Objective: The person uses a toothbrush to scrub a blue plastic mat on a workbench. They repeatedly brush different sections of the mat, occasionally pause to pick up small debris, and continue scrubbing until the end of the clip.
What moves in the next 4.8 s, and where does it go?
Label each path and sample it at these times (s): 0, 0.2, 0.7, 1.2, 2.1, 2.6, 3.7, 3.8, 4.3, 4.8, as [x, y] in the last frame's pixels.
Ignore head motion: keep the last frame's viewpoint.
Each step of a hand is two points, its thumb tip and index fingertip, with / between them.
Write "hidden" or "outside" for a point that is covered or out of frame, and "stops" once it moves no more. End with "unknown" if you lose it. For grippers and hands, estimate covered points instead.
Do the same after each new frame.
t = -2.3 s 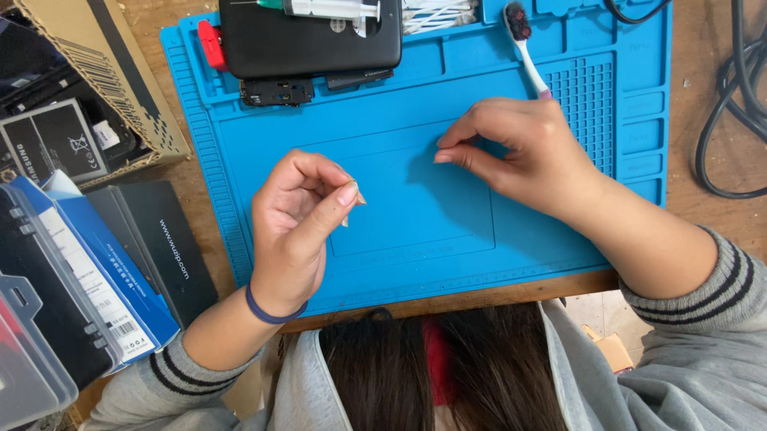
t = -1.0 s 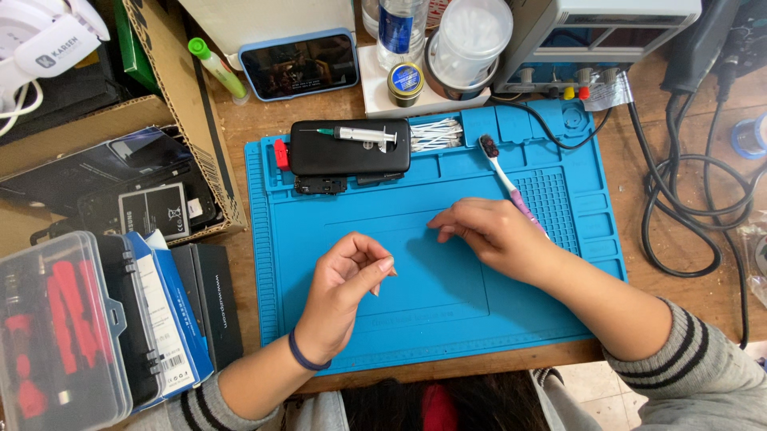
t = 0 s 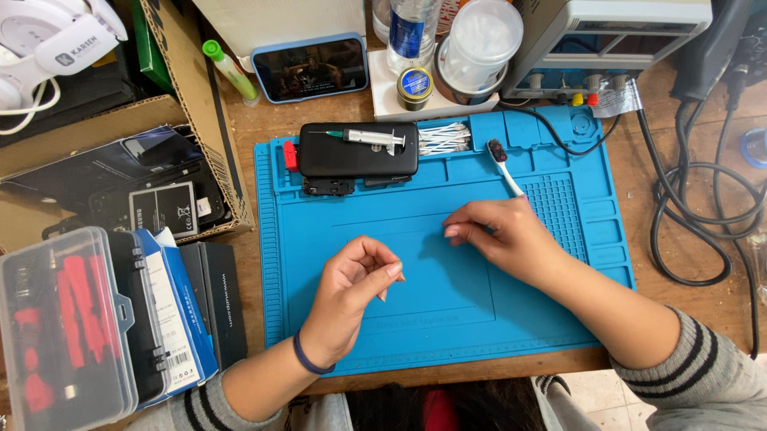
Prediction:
left hand: [398, 265]/[394, 267] [398, 266]/[394, 268] [400, 268]/[395, 268] [401, 273]/[397, 275] [365, 257]/[351, 217] [370, 254]/[364, 230] [362, 244]/[356, 231] [363, 245]/[355, 234] [365, 244]/[363, 242] [385, 256]/[378, 253]
right hand: [452, 229]/[447, 228] [492, 228]/[444, 232] [448, 239]/[445, 242] [446, 240]/[441, 230] [479, 213]/[448, 219] [491, 220]/[441, 193] [458, 236]/[452, 237] [458, 237]/[452, 240] [458, 237]/[451, 238] [524, 201]/[558, 195]

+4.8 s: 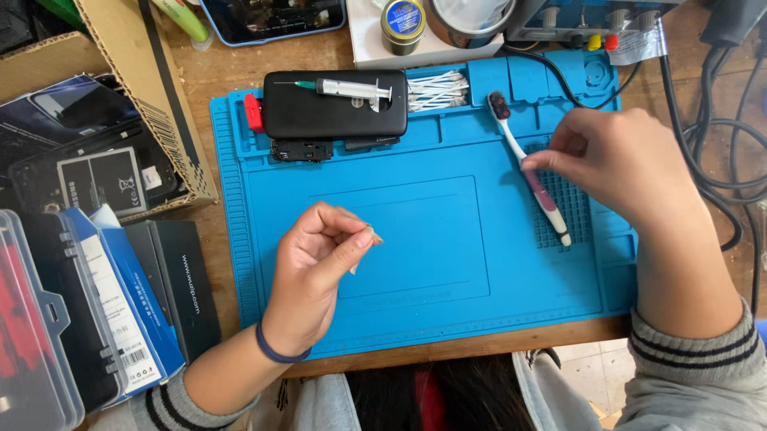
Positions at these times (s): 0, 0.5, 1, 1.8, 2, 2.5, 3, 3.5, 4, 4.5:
pink and white toothbrush: [527, 169] [516, 162] [508, 155] [459, 222] [459, 224] [456, 229] [461, 247] [476, 284] [476, 296] [478, 297]
left hand: [367, 236]/[360, 231] [359, 228]/[355, 229] [386, 235]/[374, 229] [400, 238]/[399, 225] [402, 245]/[398, 228] [403, 251]/[398, 231] [412, 262]/[404, 244] [420, 274]/[432, 259] [426, 288]/[434, 271] [428, 290]/[435, 274]
right hand: [526, 165]/[564, 158] [499, 173]/[521, 163] [505, 154]/[505, 159] [456, 223]/[445, 226] [455, 227]/[443, 228] [453, 226]/[443, 226] [449, 275]/[422, 227] [438, 304]/[429, 281] [439, 295]/[429, 284] [439, 296]/[427, 291]

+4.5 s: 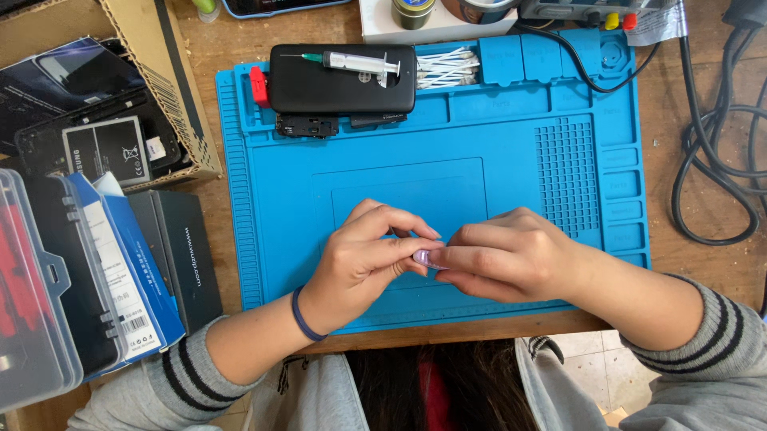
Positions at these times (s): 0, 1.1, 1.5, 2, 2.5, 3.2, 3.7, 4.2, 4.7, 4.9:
pink and white toothbrush: [482, 271] [480, 262] [484, 268] [483, 270] [442, 229] [598, 214] [479, 208] [435, 214] [404, 219] [372, 339]
left hand: [431, 263]/[439, 247] [430, 257]/[436, 239] [430, 259]/[435, 243] [429, 253]/[435, 239] [380, 200]/[382, 190] [286, 319]/[284, 301] [270, 335]/[266, 302] [282, 355]/[258, 302] [294, 375]/[269, 312] [298, 375]/[275, 320]
right hand: [442, 270]/[430, 262] [443, 259]/[432, 254] [471, 241]/[489, 246] [458, 233]/[456, 232] [460, 256]/[446, 217] [602, 250]/[598, 204] [504, 242]/[464, 195] [468, 245]/[419, 203] [441, 239]/[384, 210] [413, 346]/[345, 336]

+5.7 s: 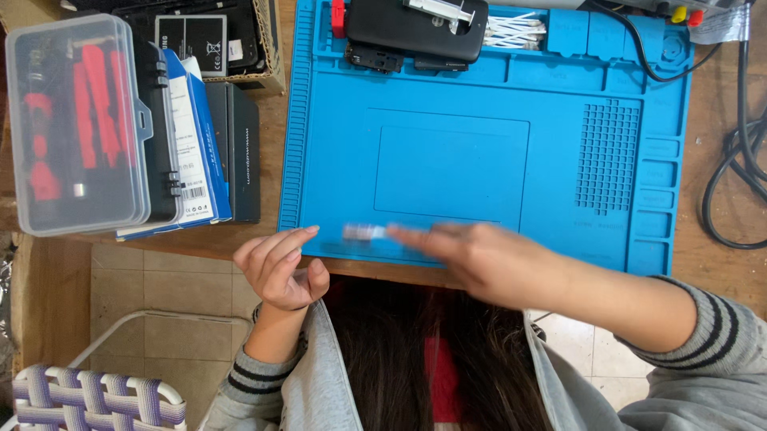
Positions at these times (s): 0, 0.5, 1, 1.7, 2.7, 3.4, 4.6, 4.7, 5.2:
pink and white toothbrush: [413, 237] [417, 179] [430, 242] [356, 260] [363, 230] [431, 112] [333, 240] [341, 162] [335, 135]
left hand: [323, 262]/[301, 254] [293, 257]/[295, 260] [276, 238]/[297, 177] [218, 260]/[301, 174] [201, 262]/[290, 168] [395, 301]/[399, 289] [411, 298]/[409, 287] [412, 300]/[410, 286] [406, 293]/[401, 286]
right hand: [451, 257]/[390, 235] [453, 206]/[402, 177] [453, 272]/[410, 230] [379, 279]/[335, 255] [396, 257]/[342, 223] [454, 136]/[421, 98] [355, 247]/[324, 246] [358, 173]/[325, 162] [360, 151]/[325, 140]

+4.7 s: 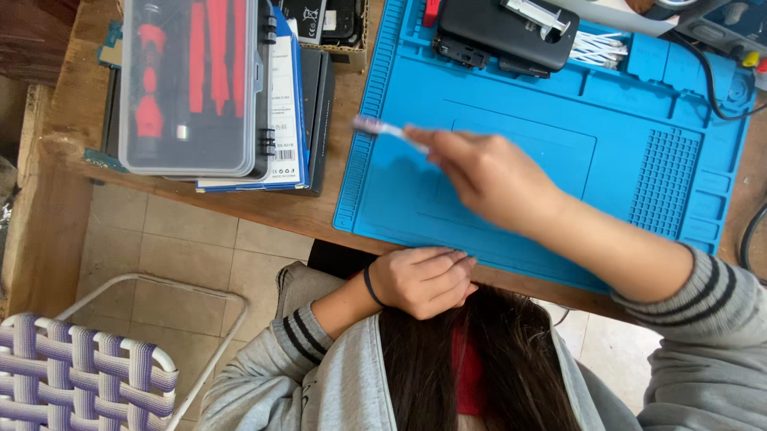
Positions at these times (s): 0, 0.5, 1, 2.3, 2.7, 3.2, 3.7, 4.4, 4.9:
pink and white toothbrush: [425, 146] [420, 120] [413, 167] [422, 136] [423, 141] [465, 160] [448, 236] [471, 221] [481, 215]
right hand: [440, 160]/[409, 145] [442, 139]/[409, 123] [431, 186]/[400, 161] [434, 157]/[405, 128] [431, 160]/[407, 137] [476, 182]/[452, 155] [472, 256]/[438, 233] [482, 257]/[451, 227] [500, 212]/[470, 220]

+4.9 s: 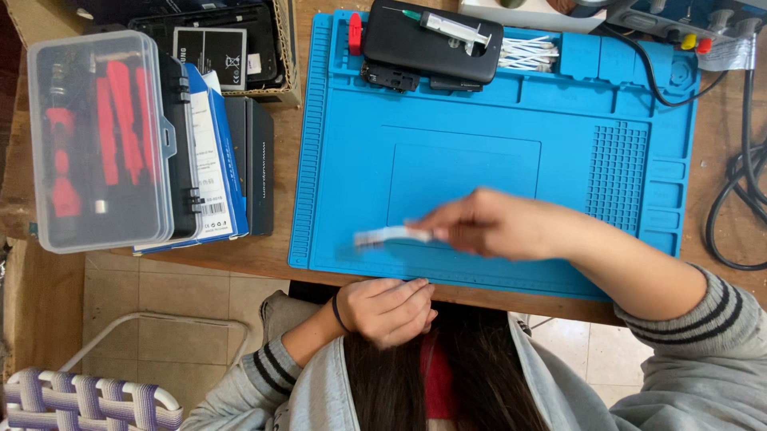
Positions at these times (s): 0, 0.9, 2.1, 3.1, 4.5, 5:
pink and white toothbrush: [428, 233] [428, 189] [382, 217] [408, 112] [385, 205] [382, 187]
right hand: [445, 229]/[419, 239] [447, 211]/[415, 189] [394, 226]/[358, 212] [430, 138]/[396, 99] [409, 222]/[367, 210] [411, 206]/[365, 180]

